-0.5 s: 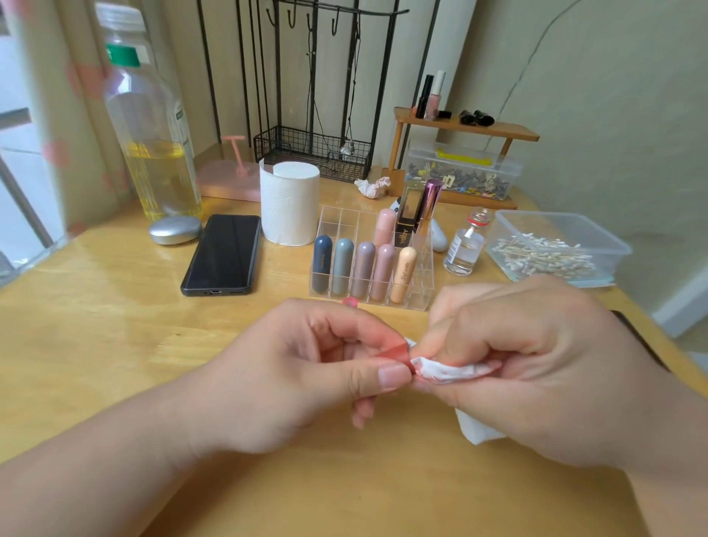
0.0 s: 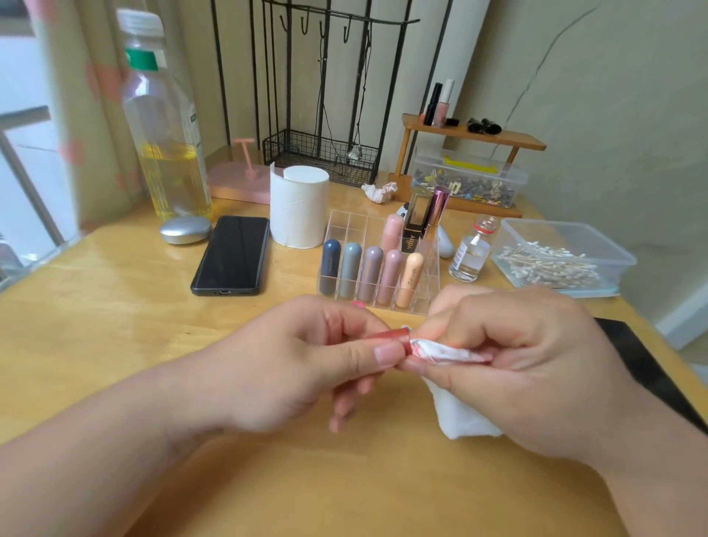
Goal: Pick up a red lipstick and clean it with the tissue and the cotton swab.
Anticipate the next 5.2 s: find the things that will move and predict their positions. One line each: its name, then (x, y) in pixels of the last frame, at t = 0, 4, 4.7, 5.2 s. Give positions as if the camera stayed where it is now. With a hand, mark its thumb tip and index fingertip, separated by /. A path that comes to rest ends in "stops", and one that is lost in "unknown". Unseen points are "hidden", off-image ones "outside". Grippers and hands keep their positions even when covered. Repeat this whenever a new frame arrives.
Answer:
red lipstick cap: (391, 339) (381, 322) (379, 324) (385, 313)
stained white tissue: (456, 393) (423, 385) (420, 378) (431, 384)
left hand: (399, 348)/(394, 375) (381, 287)/(343, 356) (379, 281)/(347, 377) (396, 323)/(383, 333)
right hand: (404, 376)/(443, 382) (403, 345)/(471, 363) (409, 331)/(465, 363) (408, 341)/(469, 341)

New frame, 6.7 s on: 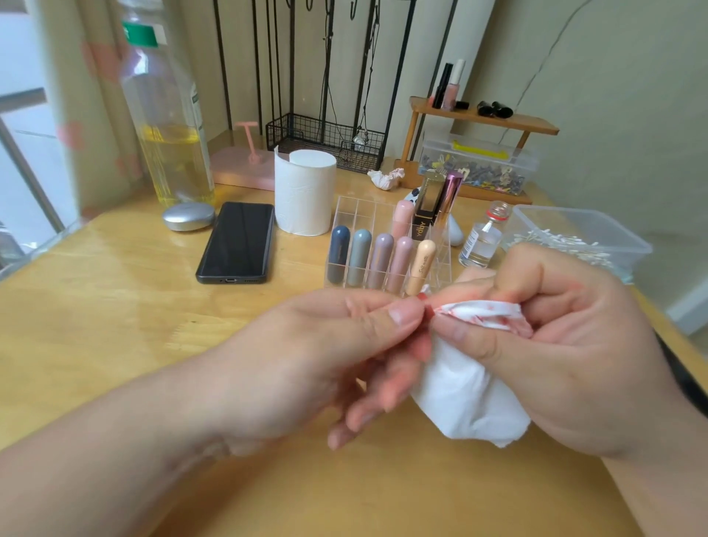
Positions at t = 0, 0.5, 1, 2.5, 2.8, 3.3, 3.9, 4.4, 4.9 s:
red lipstick cap: (418, 310) (415, 315) (411, 309) (400, 272) (431, 338) (437, 346) (440, 349) (442, 355) (437, 351)
stained white tissue: (467, 376) (494, 358) (498, 329) (457, 437) (463, 435) stops
cotton swab: hidden hidden hidden (516, 308) (516, 308) (528, 297) (527, 298) (518, 310) (504, 310)
small red bottle cap: hidden hidden hidden (484, 299) (484, 299) (484, 299) (484, 299) (479, 304) (472, 313)
left hand: (417, 307)/(420, 371) (425, 325)/(409, 334) (426, 318)/(444, 332) (405, 288)/(432, 290) (442, 371)/(460, 332) (451, 354)/(444, 344) (439, 363)/(447, 351) (444, 371)/(448, 358) (441, 368)/(440, 352)
right hand: (437, 316)/(495, 321) (464, 318)/(464, 298) (462, 272)/(458, 253) (422, 414)/(460, 389) (521, 285)/(542, 292) (517, 303)/(518, 313) (515, 281)/(523, 302) (498, 297)/(517, 316) (487, 300)/(500, 313)

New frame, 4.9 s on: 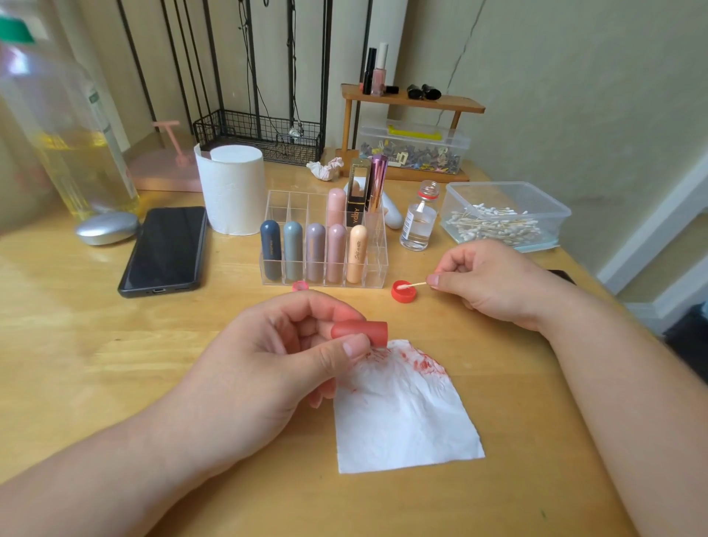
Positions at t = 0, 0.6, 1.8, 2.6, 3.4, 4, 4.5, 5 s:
red lipstick cap: (361, 332) (358, 327) (327, 292) (333, 295) (337, 303) (340, 308) (337, 310) (336, 312)
cotton swab: (423, 283) (428, 281) (341, 287) (349, 292) (345, 312) (343, 316) (340, 324) (339, 329)
left hand: (363, 348)/(366, 333) (358, 343)/(360, 318) (328, 309)/(347, 294) (323, 308)/(345, 303) (328, 311)/(350, 310) (334, 319)/(356, 312) (337, 318)/(360, 311) (341, 321)/(363, 314)
right hand: (424, 277)/(436, 288) (431, 278)/(435, 285) (391, 283)/(387, 285) (387, 291)/(390, 303) (386, 308)/(392, 322) (382, 311)/(383, 328) (378, 317)/(381, 332) (376, 327)/(379, 337)

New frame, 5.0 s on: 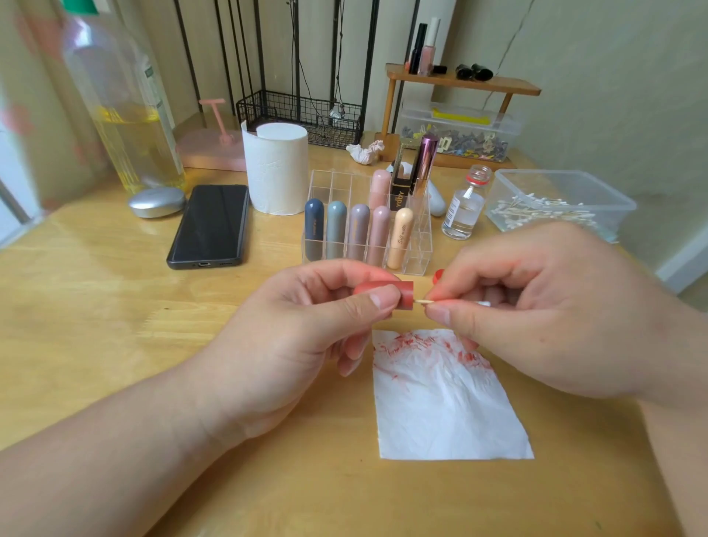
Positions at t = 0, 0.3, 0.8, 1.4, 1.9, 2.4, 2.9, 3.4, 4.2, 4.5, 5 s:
red lipstick cap: (391, 293) (389, 293) (388, 291) (385, 289) (384, 288) (382, 286) (380, 286) (390, 288) (382, 291) (368, 274) (389, 295)
cotton swab: (428, 302) (427, 303) (422, 297) (421, 305) (420, 298) (428, 296) (428, 305) (485, 269) (470, 301) (472, 306) hidden
left hand: (395, 302)/(419, 296) (391, 302)/(415, 296) (390, 300)/(414, 295) (388, 298)/(410, 294) (386, 293)/(407, 293) (385, 295)/(409, 289) (384, 290)/(403, 288) (392, 312)/(370, 289) (404, 325)/(365, 304) (382, 299)/(347, 285) (408, 329)/(401, 300)
right hand: (430, 312)/(433, 323) (422, 316)/(439, 324) (420, 296)/(451, 329) (423, 317)/(431, 329) (417, 304)/(439, 326) (436, 310)/(431, 304) (431, 318)/(443, 330) (469, 269)/(493, 288) (450, 300)/(477, 309) (431, 276)/(454, 276) (410, 356)/(425, 348)

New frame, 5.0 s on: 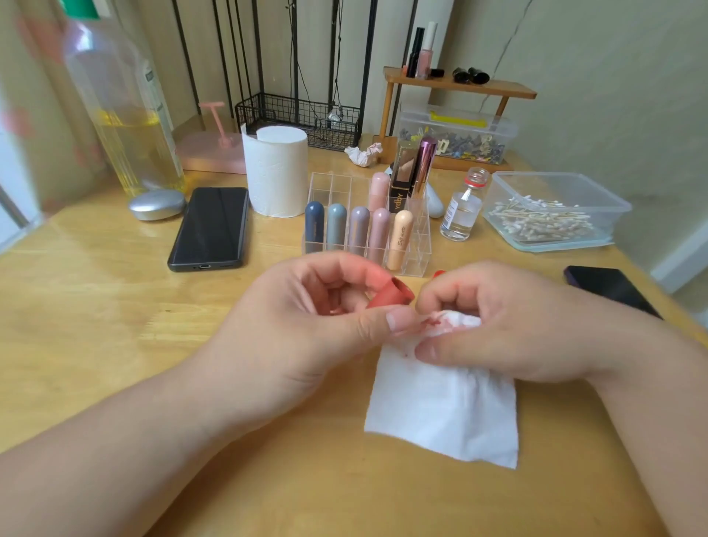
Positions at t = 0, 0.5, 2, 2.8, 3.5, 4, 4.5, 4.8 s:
red lipstick cap: (391, 296) (404, 306) (387, 274) (375, 301) (372, 283) (371, 273) (371, 281) (382, 280)
stained white tissue: (445, 390) (469, 324) (455, 288) (448, 315) (433, 308) (443, 320) (442, 302) (474, 324)
left hand: (410, 330)/(403, 301) (418, 345)/(423, 306) (403, 292)/(411, 310) (378, 273)/(377, 355) (372, 243)/(350, 332) (385, 279)/(375, 297) (370, 243)/(346, 313) (395, 290)/(374, 301)
right hand: (411, 356)/(426, 348) (468, 238)/(419, 233) (424, 272)/(431, 263) (401, 302)/(427, 304) (403, 291)/(432, 309) (408, 288)/(413, 266) (402, 298)/(437, 311) (423, 302)/(487, 280)

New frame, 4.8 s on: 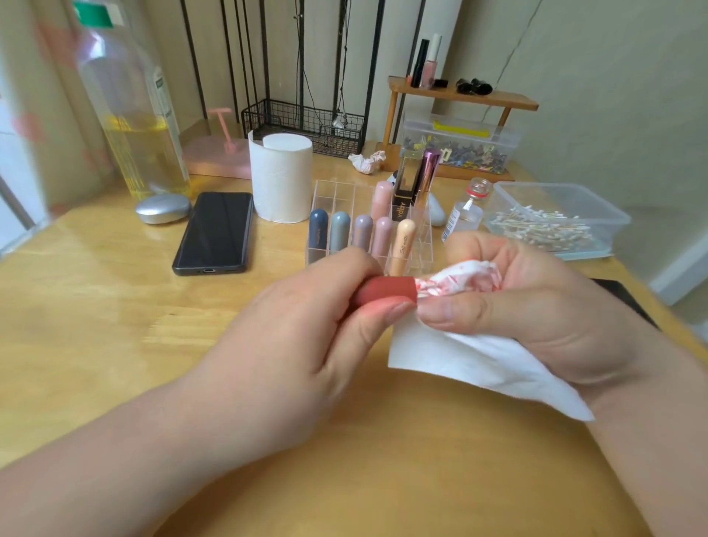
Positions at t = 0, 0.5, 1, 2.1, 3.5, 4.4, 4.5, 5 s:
red lipstick cap: (386, 291) (378, 293) (394, 314) (363, 270) (295, 290) hidden hidden hidden
stained white tissue: (476, 338) (445, 315) (490, 347) (503, 295) (484, 299) (453, 282) (447, 299) (445, 331)
red lipstick body with pink tip: hidden hidden hidden hidden (347, 294) (364, 256) (368, 271) (398, 264)
left hand: (398, 301)/(377, 311) (383, 265)/(376, 337) (425, 329)/(392, 337) (391, 292)/(366, 277) (356, 309)/(340, 242) (382, 303)/(359, 230) (395, 321)/(375, 283) (395, 285)/(420, 312)
right hand: (425, 314)/(488, 294) (403, 306)/(449, 319) (437, 327)/(504, 313) (480, 264)/(431, 259) (446, 269)/(467, 268) (436, 245)/(470, 252) (430, 261)/(449, 260) (434, 256)/(405, 238)

